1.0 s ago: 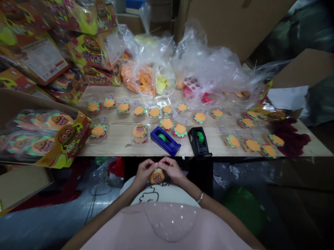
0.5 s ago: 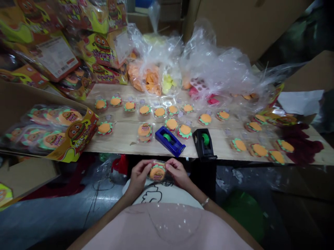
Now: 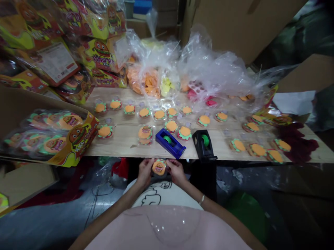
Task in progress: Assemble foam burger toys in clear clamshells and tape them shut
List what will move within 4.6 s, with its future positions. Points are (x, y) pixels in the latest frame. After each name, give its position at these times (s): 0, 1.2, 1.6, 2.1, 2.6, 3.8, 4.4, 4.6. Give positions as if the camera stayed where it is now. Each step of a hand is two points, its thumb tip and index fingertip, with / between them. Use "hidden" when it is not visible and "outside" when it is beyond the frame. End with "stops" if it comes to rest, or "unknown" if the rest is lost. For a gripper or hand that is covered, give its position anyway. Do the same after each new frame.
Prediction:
foam burger toy in clear clamshell: (159, 167) (123, 139) stops
foam burger toy in clear clamshell: (105, 131) (100, 132) (102, 133) (121, 137) (155, 147) (171, 192) (173, 189) (176, 189)
left hand: (155, 158)/(152, 162) (108, 138)/(98, 135) (112, 134)/(101, 134) unknown
right hand: (167, 159)/(168, 162) (152, 163)/(152, 163) (151, 163)/(150, 164) (155, 166)/(152, 166) (161, 163)/(164, 144) (198, 202)/(177, 175) (173, 183)/(181, 156) (179, 171)/(180, 157)

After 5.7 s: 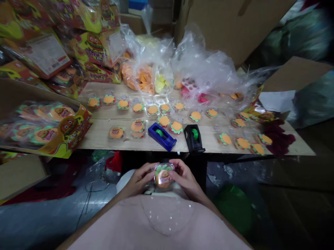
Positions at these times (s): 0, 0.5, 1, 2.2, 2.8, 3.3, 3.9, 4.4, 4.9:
foam burger toy in clear clamshell: (163, 176) (167, 183) (161, 175) (168, 174) (164, 178) (168, 182) (168, 179) (165, 172) (155, 148)
left hand: (156, 173)/(160, 166) (159, 174)/(163, 174) (169, 161)/(167, 166) (168, 165)/(169, 164) (162, 165)/(166, 166) (169, 168)/(172, 170) (169, 167)/(169, 167) (164, 159)/(164, 160) (157, 137)/(156, 138)
right hand: (169, 172)/(170, 163) (176, 173)/(175, 176) (167, 164)/(170, 167) (172, 164)/(173, 167) (172, 172)/(174, 174) (172, 169)/(174, 172) (173, 164)/(174, 170) (175, 167)/(175, 171) (177, 139)/(174, 139)

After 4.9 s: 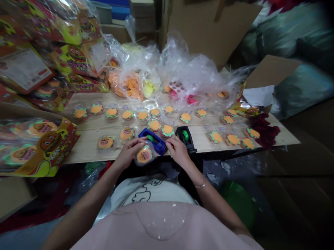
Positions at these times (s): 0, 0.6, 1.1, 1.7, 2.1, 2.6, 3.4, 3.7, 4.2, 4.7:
foam burger toy in clear clamshell: (144, 155) (142, 151) (145, 167) (143, 172) (140, 175) (145, 183) (147, 167) (147, 167) (147, 167) (145, 169)
left hand: (145, 144)/(145, 145) (144, 141)/(144, 142) (149, 153)/(148, 153) (145, 158)/(146, 159) (145, 160)/(146, 162) (139, 172)/(142, 168) (144, 157)/(142, 161) (144, 157)/(143, 159) (145, 157)/(144, 159) (136, 163)/(142, 162)
right hand: (166, 144)/(164, 143) (167, 149)/(169, 152) (157, 159)/(160, 164) (154, 161)/(154, 168) (152, 169)/(152, 177) (153, 170)/(155, 172) (148, 157)/(149, 160) (148, 155)/(148, 157) (147, 157)/(148, 156) (151, 158)/(150, 163)

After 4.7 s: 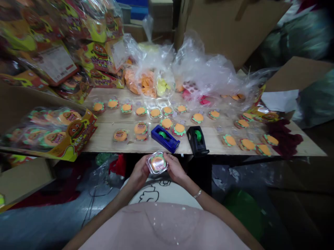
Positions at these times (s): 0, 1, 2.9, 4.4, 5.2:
foam burger toy in clear clamshell: (158, 163) (156, 165) (102, 140) stops
foam burger toy in clear clamshell: (179, 129) (179, 129) (179, 129) (177, 160) (178, 170)
black tape dispenser: (197, 141) (197, 141) (205, 134) (207, 136) (207, 136)
left hand: (150, 156)/(154, 156) (153, 159)/(153, 158) (118, 146)/(114, 143) (180, 151)/(183, 149) (177, 159)/(181, 162)
right hand: (164, 153)/(162, 157) (162, 156)/(163, 159) (203, 143)/(215, 134) (194, 138)/(187, 142) (189, 152)/(191, 144)

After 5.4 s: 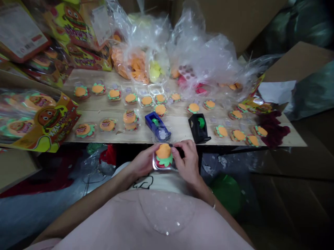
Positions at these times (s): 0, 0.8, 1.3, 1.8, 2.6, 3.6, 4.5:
foam burger toy in clear clamshell: (164, 155) (164, 154) (156, 167) (158, 161) (160, 160) (162, 160) (162, 167)
left hand: (161, 144)/(168, 146) (165, 150)/(166, 142) (152, 147)/(162, 155) (155, 150)/(160, 149) (160, 154)/(160, 151) (154, 158)/(160, 150) (155, 160)/(158, 158)
right hand: (173, 149)/(173, 145) (176, 135)/(177, 132) (173, 155)/(171, 155) (160, 164)/(163, 159) (165, 155)/(169, 151) (170, 158)/(170, 151) (171, 158)/(171, 160)

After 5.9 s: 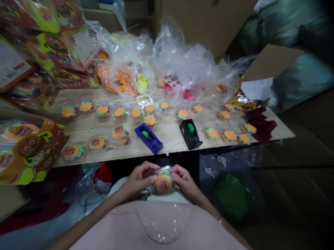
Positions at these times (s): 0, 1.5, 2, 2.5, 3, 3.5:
foam burger toy in clear clamshell: (164, 181) (155, 181) (159, 185) (163, 178) (184, 177) (182, 173)
left hand: (160, 174)/(161, 169) (156, 168)/(158, 168) (162, 171)/(161, 171) (158, 168)/(158, 170) (185, 164)/(184, 169) (182, 159)/(180, 163)
right hand: (170, 172)/(172, 175) (165, 183)/(165, 179) (164, 172)/(163, 171) (172, 169)/(173, 173) (199, 137)/(199, 139) (201, 145)/(200, 148)

